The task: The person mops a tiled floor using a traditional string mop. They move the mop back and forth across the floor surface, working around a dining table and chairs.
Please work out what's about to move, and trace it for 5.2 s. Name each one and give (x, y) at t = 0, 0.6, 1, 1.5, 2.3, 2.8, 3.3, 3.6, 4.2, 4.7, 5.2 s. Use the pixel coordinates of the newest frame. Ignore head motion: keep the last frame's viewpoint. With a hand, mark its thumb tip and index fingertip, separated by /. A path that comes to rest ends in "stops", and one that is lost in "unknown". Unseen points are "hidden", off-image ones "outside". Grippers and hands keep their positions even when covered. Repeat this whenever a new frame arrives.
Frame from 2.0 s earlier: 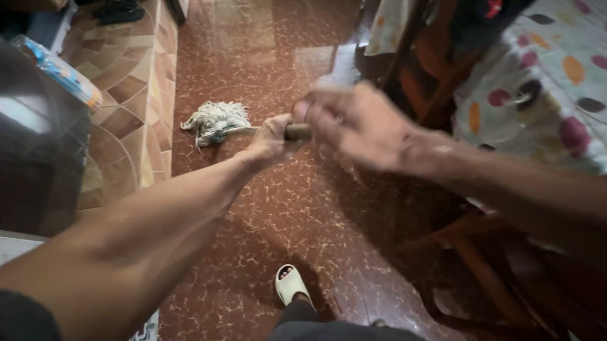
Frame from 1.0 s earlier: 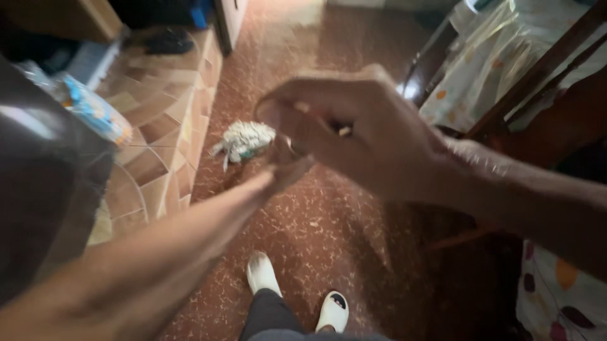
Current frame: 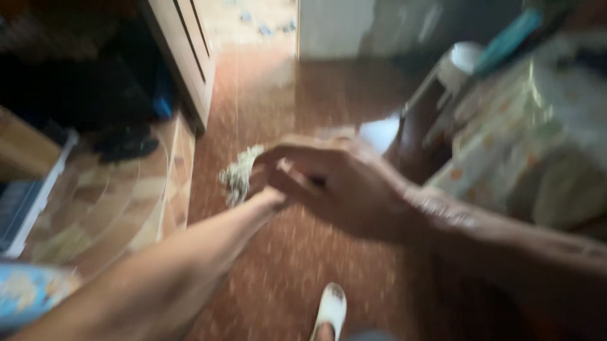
string mop with wooden handle: (241, 174) (242, 77) (240, 34) (246, 4) outside outside outside outside (234, 7) (247, 8) (293, 31)
left hand: (345, 154)/(346, 154) (315, 83)/(317, 89) (300, 48)/(303, 57) (296, 15)/(298, 25) (281, 11)/(283, 16) (288, 9)/(283, 17) outside outside/(302, 12) (272, 23)/(274, 19) (301, 41)/(298, 42) (377, 65)/(366, 73)
right hand: (265, 174)/(253, 169) (254, 58)/(252, 62) (248, 7)/(247, 16) outside outside outside outside outside outside (287, 1)/(282, 3) outside

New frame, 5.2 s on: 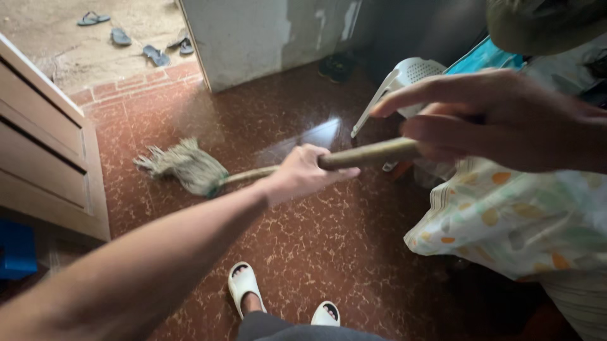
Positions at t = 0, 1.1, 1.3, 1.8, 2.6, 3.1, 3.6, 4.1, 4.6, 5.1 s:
string mop with wooden handle: (201, 173) (124, 99) (127, 100) (209, 145) (308, 169) (210, 97) (209, 84) (263, 165) (269, 201) (204, 125)
left hand: (354, 175)/(335, 177) (223, 124)/(205, 117) (233, 128)/(216, 126) (347, 174)/(313, 156) (406, 208)/(387, 204) (299, 141)/(294, 133) (298, 143)/(291, 136) (415, 247)/(402, 242) (430, 262)/(417, 257) (303, 159)/(314, 155)
right hand: (413, 130)/(376, 111) (188, 78)/(185, 80) (216, 79)/(212, 81) (400, 136)/(383, 131) outside/(559, 187) (307, 119)/(307, 117) (310, 140)/(308, 136) (509, 303)/(471, 259) (549, 312)/(502, 278) (290, 164)/(282, 158)

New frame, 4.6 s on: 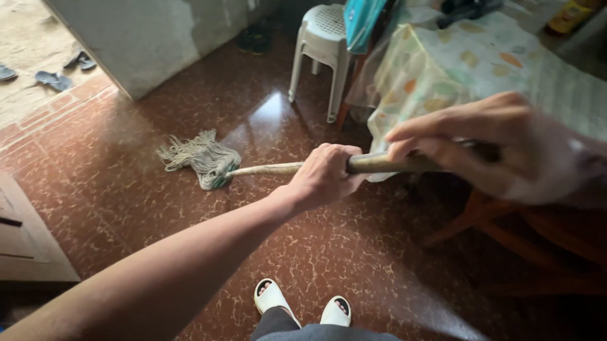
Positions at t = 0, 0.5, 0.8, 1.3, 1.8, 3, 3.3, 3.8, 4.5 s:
string mop with wooden handle: (211, 163) (130, 126) (112, 117) (179, 149) (308, 212) (178, 143) (244, 161) (437, 263) (282, 205)
left hand: (367, 168)/(357, 168) (241, 129)/(250, 122) (219, 112)/(218, 99) (319, 141)/(296, 137) (445, 176)/(429, 174) (305, 102)/(288, 101) (388, 115)/(364, 112) outside (400, 173)/(393, 175)
right hand: (431, 149)/(398, 142) (221, 129)/(214, 128) (176, 113)/(170, 110) (312, 136)/(297, 132) (574, 156)/(508, 137) (288, 83)/(280, 80) (403, 94)/(384, 93) outside (425, 177)/(394, 170)

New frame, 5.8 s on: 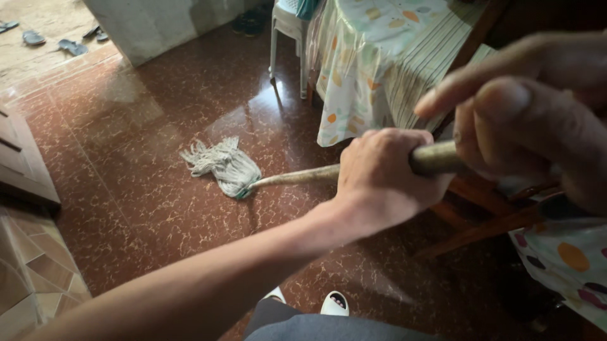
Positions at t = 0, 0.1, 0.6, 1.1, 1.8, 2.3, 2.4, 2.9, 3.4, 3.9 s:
string mop with wooden handle: (233, 173) (234, 171) (150, 126) (135, 106) (234, 162) (164, 156) (131, 144) (93, 121) (118, 140) (237, 158)
left hand: (447, 163)/(432, 171) (432, 156)/(419, 167) (278, 122)/(276, 121) (235, 127)/(231, 132) (285, 108)/(283, 131) (230, 123)/(229, 123) (209, 128)/(211, 126) (196, 126)/(189, 122) (238, 168)/(222, 154) (367, 205)/(353, 185)
right hand: (514, 92)/(451, 103) (416, 104)/(374, 109) (221, 96)/(213, 112) (176, 119)/(174, 119) (259, 9)/(230, 48) (184, 105)/(169, 121) (149, 110)/(138, 125) (139, 114)/(128, 105) (217, 119)/(217, 130) (439, 217)/(423, 213)

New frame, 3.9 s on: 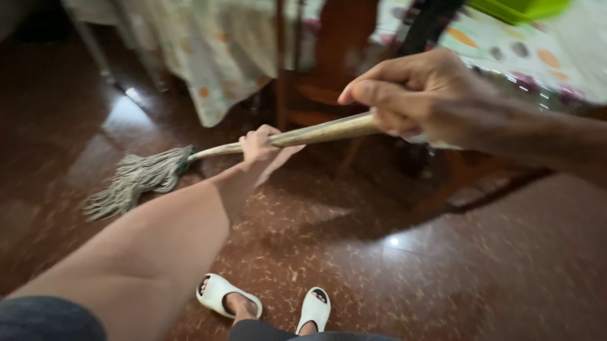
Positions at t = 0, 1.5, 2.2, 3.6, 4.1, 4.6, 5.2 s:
string mop with wooden handle: (156, 174) (100, 100) (223, 146) (191, 134) (332, 155) (431, 178) (291, 157)
left hand: (302, 146)/(280, 139) (207, 145)/(201, 138) (366, 155)/(354, 155) (284, 170)/(271, 167) (441, 165)/(423, 158) (497, 169)/(477, 181) (333, 189)/(330, 186)
right hand: (370, 96)/(355, 105) (181, 125)/(176, 125) (462, 125)/(437, 113) (334, 148)/(319, 149) (566, 120)/(530, 114) outside (442, 185)/(419, 175)

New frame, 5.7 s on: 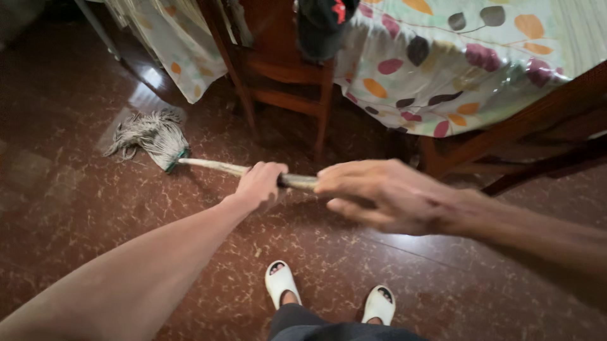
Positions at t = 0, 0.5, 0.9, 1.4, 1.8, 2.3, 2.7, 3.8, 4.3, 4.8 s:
string mop with wooden handle: (161, 142) (343, 219) (330, 227) (131, 216) (83, 206) (218, 254) (368, 287) (151, 254) (242, 257) (474, 289)
left hand: (285, 188)/(282, 182) (485, 230)/(464, 231) (469, 207)/(440, 211) (290, 151)/(276, 144) (240, 153)/(236, 159) (445, 201)/(424, 183) outside (303, 195)/(291, 191) (383, 194)/(365, 191) outside
right hand: (339, 207)/(322, 193) outside outside (271, 178)/(262, 156) (197, 180)/(188, 169) (522, 204)/(480, 194) outside (304, 214)/(288, 202) (439, 216)/(411, 208) outside

